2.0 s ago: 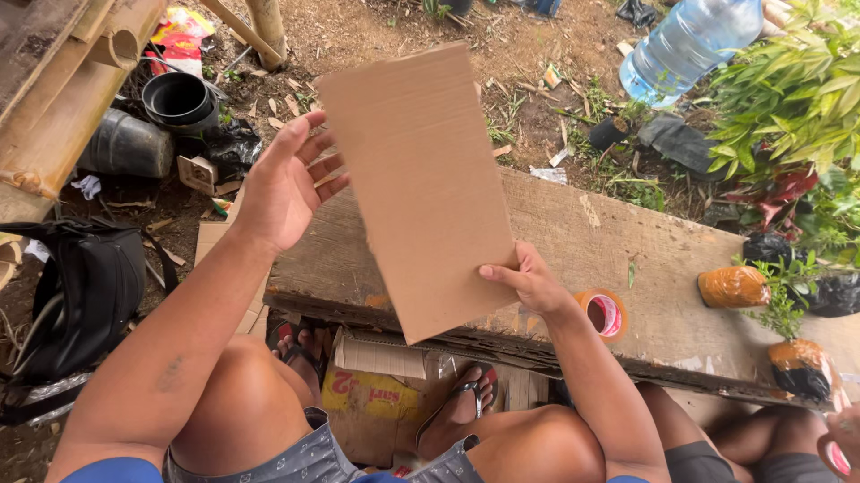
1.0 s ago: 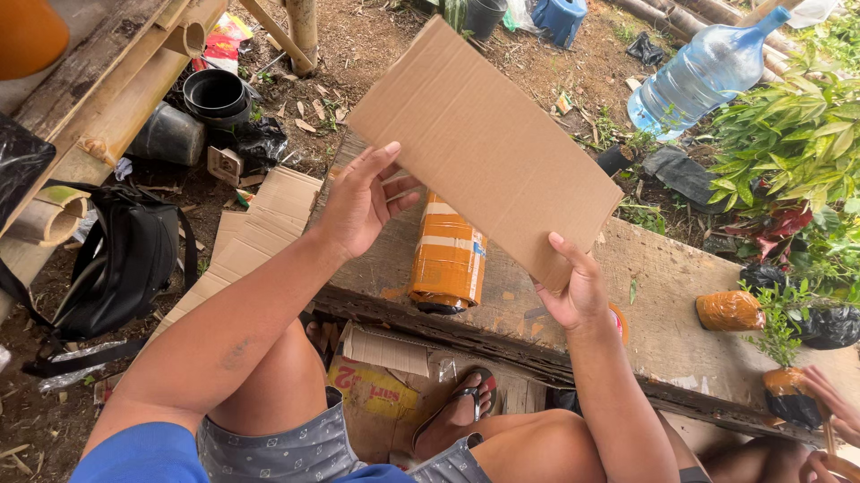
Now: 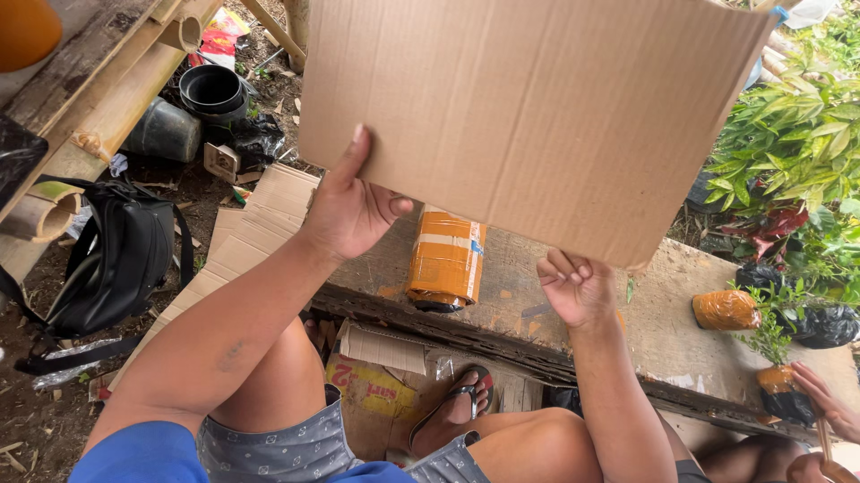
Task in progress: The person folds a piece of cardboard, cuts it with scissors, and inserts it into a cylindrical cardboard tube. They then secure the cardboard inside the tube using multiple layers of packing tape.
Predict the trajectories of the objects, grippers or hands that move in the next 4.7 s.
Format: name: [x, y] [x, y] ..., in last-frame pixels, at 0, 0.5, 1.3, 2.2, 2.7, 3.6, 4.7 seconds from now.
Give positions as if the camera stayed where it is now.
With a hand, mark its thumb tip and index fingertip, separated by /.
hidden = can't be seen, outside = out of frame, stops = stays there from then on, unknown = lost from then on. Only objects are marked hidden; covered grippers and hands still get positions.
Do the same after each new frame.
brown cardboard piece: [517, 114] [543, 147] [470, 258] [433, 145] [505, 189] [486, 192] [481, 191]
left hand: [359, 123]/[404, 129] [468, 248]/[480, 199] [441, 229]/[449, 228] [382, 156]/[408, 174] [400, 190]/[412, 185] [440, 203]/[451, 172] [437, 199]/[450, 182]
right hand: [575, 228]/[585, 244] [588, 216]/[574, 220] [532, 249]/[522, 235] [514, 262]/[509, 223] [632, 235]/[614, 203] [530, 231]/[533, 195] [523, 226]/[513, 209]

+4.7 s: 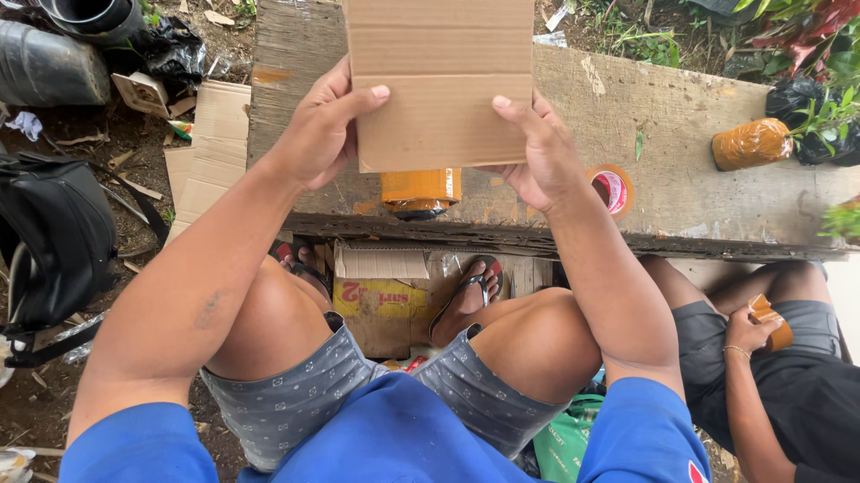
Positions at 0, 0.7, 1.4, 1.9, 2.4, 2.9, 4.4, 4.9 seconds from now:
brown cardboard piece: [441, 67] [447, 83] [490, 258] [459, 243] [426, 249] [462, 118] [407, 119] [444, 83]
left hand: [382, 92]/[398, 63] [396, 111]/[406, 77] [407, 157]/[425, 162] [391, 162]/[416, 153] [391, 201]/[388, 215] [381, 204]/[322, 70] [362, 97]/[387, 87] [381, 71]/[389, 54]
right hand: [504, 106]/[489, 83] [499, 122]/[491, 94] [484, 139]/[476, 115] [543, 103]/[504, 101] [474, 174]/[474, 167] [538, 196]/[532, 211] [406, 187]/[415, 138] [437, 171]/[433, 129]

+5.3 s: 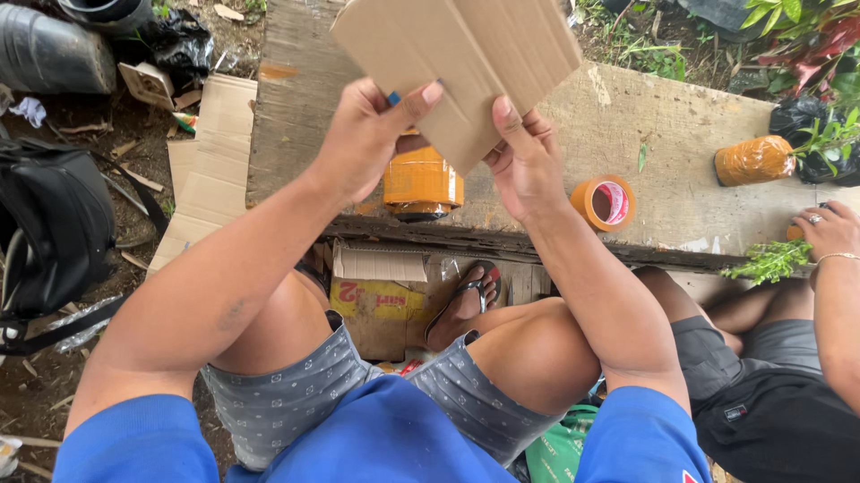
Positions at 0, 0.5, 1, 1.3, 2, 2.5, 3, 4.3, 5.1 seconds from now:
brown cardboard piece: [457, 64] [460, 97] [434, 100] [441, 106] [381, 102] [436, 119] [459, 142] [358, 131] [414, 97]
orange-handled scissors: hidden hidden hidden hidden hidden hidden hidden [516, 260] [661, 303]
left hand: [425, 84]/[440, 84] [436, 114]/[446, 114] [433, 124]/[438, 100] [426, 134]/[430, 100] [389, 104]/[404, 73] [430, 108]/[439, 95] [448, 140]/[460, 116] [384, 93]/[399, 90] [403, 159]/[398, 84]
right hand: [503, 104]/[484, 102] [502, 122]/[493, 110] [484, 126]/[475, 116] [534, 126]/[521, 107] [375, 246]/[418, 118] [451, 173]/[433, 161] [463, 172]/[448, 173] [517, 282]/[518, 282] [633, 317]/[649, 288]

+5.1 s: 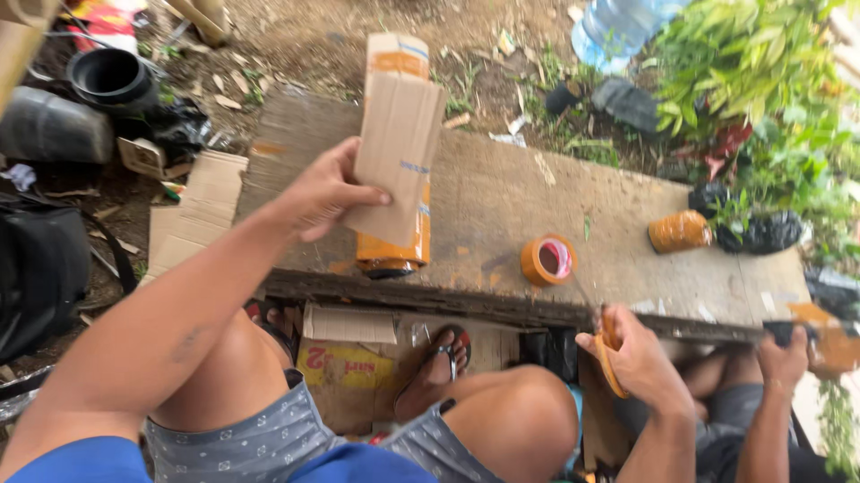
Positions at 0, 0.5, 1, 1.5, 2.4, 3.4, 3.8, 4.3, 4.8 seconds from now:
brown cardboard piece: [396, 158] [387, 181] [395, 212] [379, 138] [428, 182] [415, 192] [413, 180] [420, 198] [421, 195]
orange-handled scissors: [602, 335] [463, 250] [462, 265] [477, 209] [541, 195] [465, 266] [467, 265] [461, 270] [463, 259]
left hand: [387, 201]/[384, 151] [381, 215]/[398, 199] [386, 237]/[406, 227] [377, 155]/[399, 159] [412, 224]/[423, 199] [389, 227]/[404, 205] [392, 214]/[402, 199] [396, 232]/[407, 215] [402, 213]/[411, 221]
right hand: [581, 348]/[592, 324] [437, 251]/[453, 236] [440, 264]/[455, 249] [447, 219]/[442, 219] [500, 206]/[517, 201] [443, 297]/[460, 251] [443, 292]/[461, 255] [444, 274]/[463, 265] [452, 263]/[476, 262]

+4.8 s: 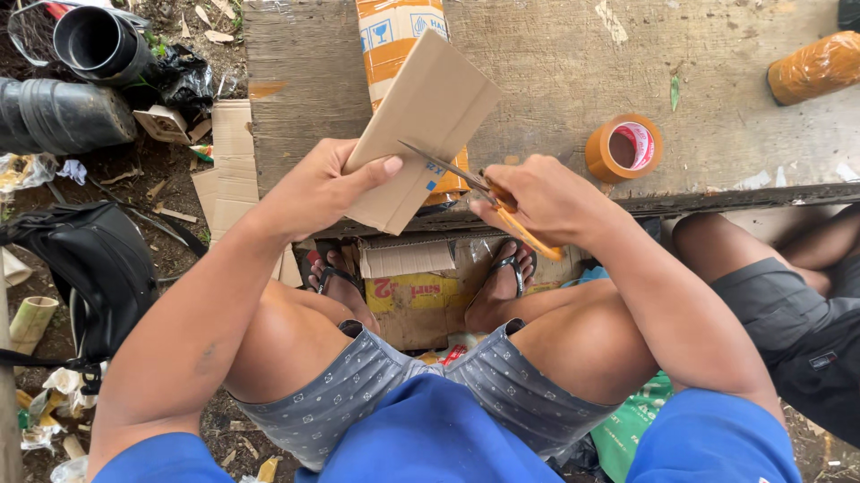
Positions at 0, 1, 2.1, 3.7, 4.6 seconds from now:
brown cardboard piece: [419, 131] [454, 174] [467, 200] [586, 136] hidden
orange-handled scissors: [492, 199] [490, 228] [493, 238] [562, 182] [569, 122]
left hand: [398, 164]/[415, 167] [430, 205]/[438, 207] [447, 200]/[440, 223] [558, 138]/[593, 110] unknown
right hand: [478, 208]/[511, 197] [478, 240]/[497, 227] [486, 254]/[494, 263] [546, 170]/[570, 159] [551, 129]/[583, 123]

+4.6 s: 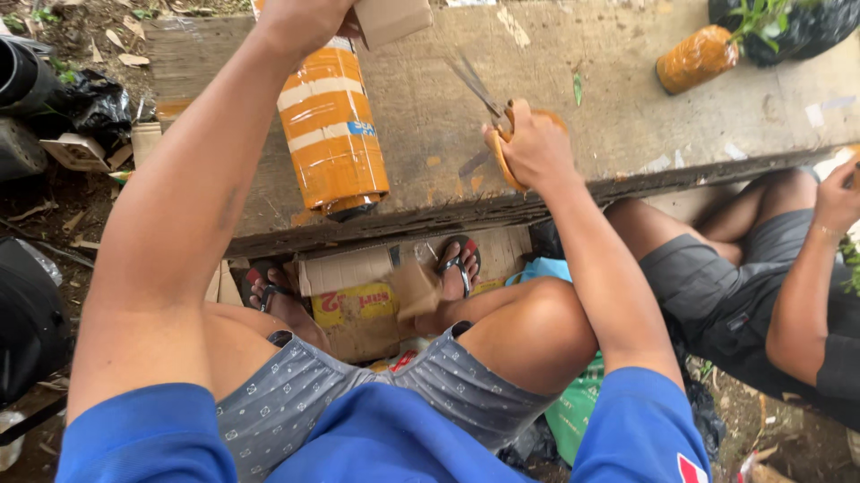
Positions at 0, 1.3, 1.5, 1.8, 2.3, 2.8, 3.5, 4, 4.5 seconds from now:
brown cardboard piece: hidden [338, 210] [346, 209] [344, 216] [349, 215] [348, 177] [309, 204] [306, 207] [347, 202]
orange-handled scissors: [497, 121] [477, 137] [477, 130] stops
right hand: [482, 128]/[512, 121] [470, 147]/[501, 144] [403, 167]/[429, 156] [346, 234]/[372, 215] [357, 206]/[372, 207] [334, 233]/[341, 227] [303, 243]/[319, 223] [312, 230]/[364, 240] [343, 202]/[342, 186]

